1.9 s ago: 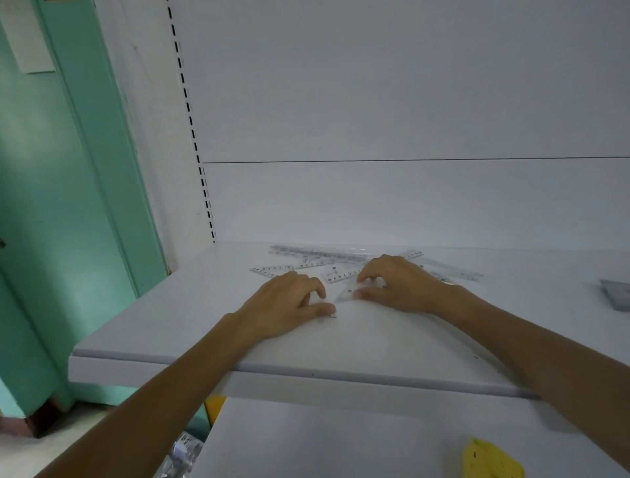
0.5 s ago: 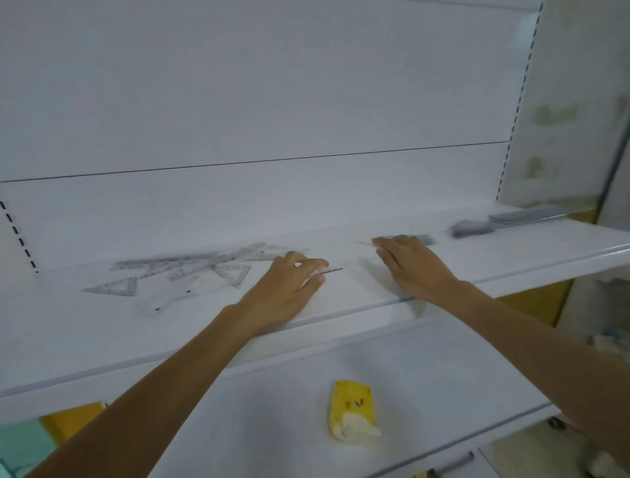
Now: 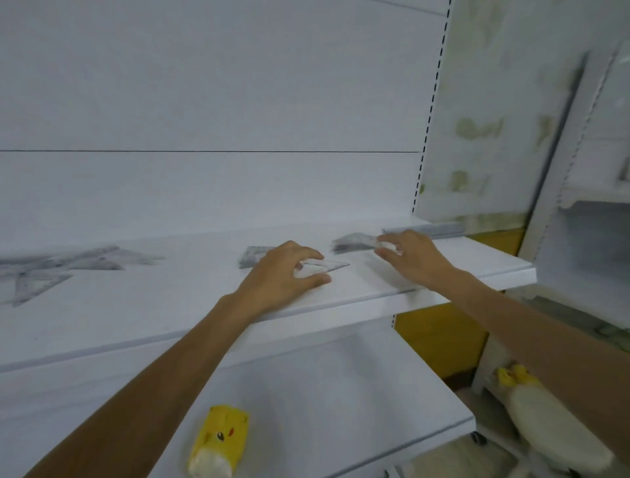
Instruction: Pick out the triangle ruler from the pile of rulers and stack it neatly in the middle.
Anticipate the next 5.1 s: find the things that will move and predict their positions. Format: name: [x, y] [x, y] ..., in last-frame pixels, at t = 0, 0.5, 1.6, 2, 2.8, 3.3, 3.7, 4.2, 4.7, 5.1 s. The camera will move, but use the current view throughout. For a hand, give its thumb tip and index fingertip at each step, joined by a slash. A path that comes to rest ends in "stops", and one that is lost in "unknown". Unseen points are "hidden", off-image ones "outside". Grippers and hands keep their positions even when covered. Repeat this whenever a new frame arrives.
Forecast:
small clear triangle ruler: [323, 265] [347, 242] [336, 228] [363, 219] [364, 234] hidden hidden hidden hidden hidden
small clear triangle ruler: [379, 244] [381, 225] [356, 235] [366, 235] hidden hidden hidden hidden hidden hidden
clear straight ruler with black numbers: [13, 277] [13, 277] [13, 277] [13, 277] [13, 277] [13, 277] [13, 277] [13, 277] [13, 277] [22, 264]
left hand: [330, 276]/[326, 258] [358, 251]/[348, 243] [341, 233]/[332, 223] [371, 227]/[355, 212] [355, 228]/[348, 219] [220, 264]/[213, 249] outside/[1, 297] outside outside outside
right hand: [374, 248]/[376, 238] [378, 229]/[379, 222] [361, 238]/[354, 224] [374, 263]/[362, 260] [376, 260]/[364, 257] [263, 236]/[250, 234] [103, 273]/[92, 267] [56, 267]/[47, 262] [47, 262]/[45, 257] [52, 255]/[52, 249]

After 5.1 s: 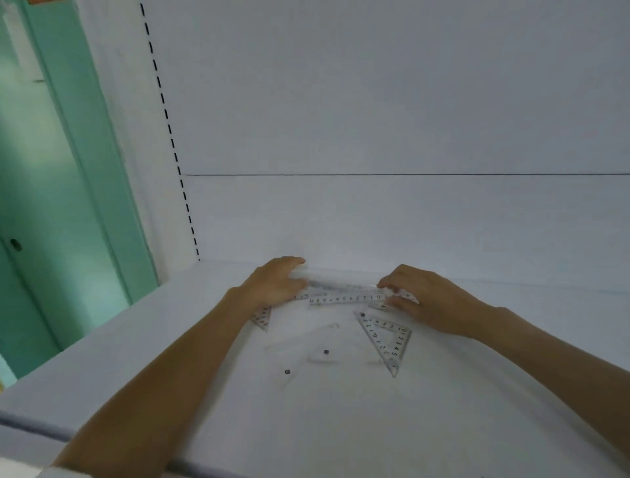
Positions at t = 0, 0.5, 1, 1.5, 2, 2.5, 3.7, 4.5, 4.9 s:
clear straight ruler with black numbers: [352, 298] [370, 258] [382, 288] [461, 327] outside hidden hidden hidden hidden
faint clear straight ruler: hidden [319, 295] [308, 303] [354, 292] [627, 371] hidden outside outside outside
left hand: [307, 279]/[304, 259] [295, 287]/[294, 289] [293, 293]/[279, 294] [321, 286]/[321, 276] [534, 362]/[512, 343] outside outside outside outside
right hand: [384, 296]/[376, 285] [408, 268]/[401, 269] [417, 294]/[420, 283] [492, 335]/[508, 313] outside unknown

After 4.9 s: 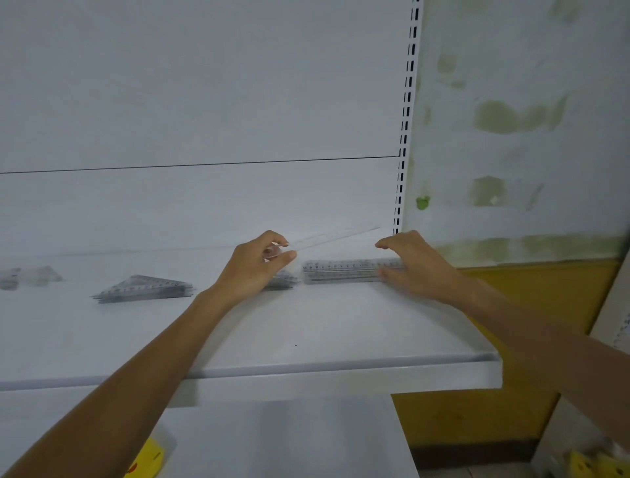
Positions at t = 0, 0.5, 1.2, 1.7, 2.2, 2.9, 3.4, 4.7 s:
faint clear straight ruler: [325, 238] [361, 234] [383, 261] [369, 263] hidden hidden hidden hidden
left hand: [293, 250]/[289, 246] [332, 242]/[331, 238] [341, 258]/[339, 251] [311, 253]/[310, 243] outside outside outside outside
right hand: [378, 267]/[376, 242] [366, 306]/[358, 297] [365, 304]/[358, 295] [365, 307]/[359, 298] [63, 248]/[63, 232] outside outside outside

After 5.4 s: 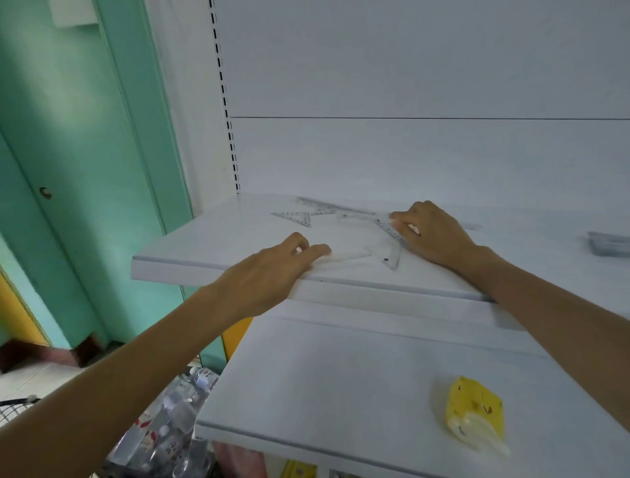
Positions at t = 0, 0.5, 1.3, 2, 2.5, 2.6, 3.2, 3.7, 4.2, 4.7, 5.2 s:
pale clear straight ruler: [366, 218] [500, 212] outside outside outside outside outside stops
long clear triangle ruler: [335, 258] [472, 230] outside outside outside outside outside outside outside outside outside
left hand: [285, 268]/[328, 244] [466, 236]/[463, 225] outside outside outside outside outside outside/[617, 211] outside outside outside
right hand: [396, 220]/[390, 217] [528, 226]/[529, 210] outside outside outside outside outside outside outside stops

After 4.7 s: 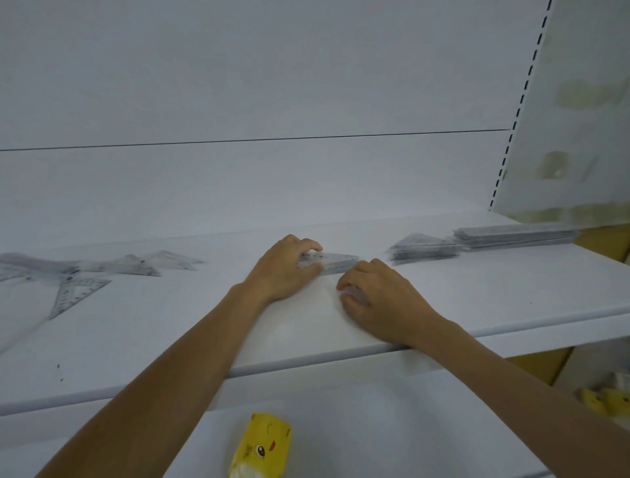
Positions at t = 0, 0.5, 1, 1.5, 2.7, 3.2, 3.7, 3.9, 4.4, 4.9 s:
clear straight ruler with fine markings: hidden hidden [23, 267] [23, 267] outside outside [50, 249] [66, 248] [215, 237] [477, 252]
clear straight ruler with dark markings: hidden hidden hidden hidden outside outside [38, 285] [14, 274] [134, 265] [406, 280]
left hand: [322, 260]/[323, 249] [324, 261]/[320, 239] [259, 250]/[260, 238] [25, 340]/[33, 318] outside outside outside/[12, 283] outside [105, 281]/[114, 258] [375, 293]/[379, 269]
right hand: [341, 286]/[334, 281] [341, 288]/[334, 281] [326, 267]/[319, 263] [131, 260]/[126, 253] [18, 277]/[26, 271] [44, 268]/[53, 264] [75, 262]/[108, 264] [87, 262]/[117, 251] [238, 252]/[254, 243] [504, 278]/[514, 261]

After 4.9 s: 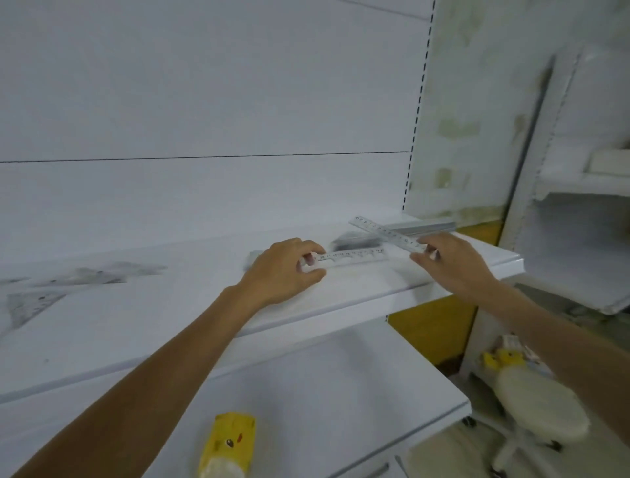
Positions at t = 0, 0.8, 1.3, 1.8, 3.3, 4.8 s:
clear straight ruler with fine markings: [392, 236] [421, 211] [419, 214] [409, 224] [428, 222] hidden
clear straight ruler with dark markings: [346, 257] [395, 227] [384, 216] [391, 214] [431, 220] hidden
left hand: [326, 268]/[327, 252] [378, 234]/[374, 225] [373, 228]/[367, 219] [379, 226]/[373, 219] [420, 221]/[416, 217] outside
right hand: [410, 251]/[416, 240] [444, 222]/[441, 212] [434, 216]/[425, 210] [430, 223]/[421, 221] [438, 240]/[429, 240] [78, 329]/[64, 311]

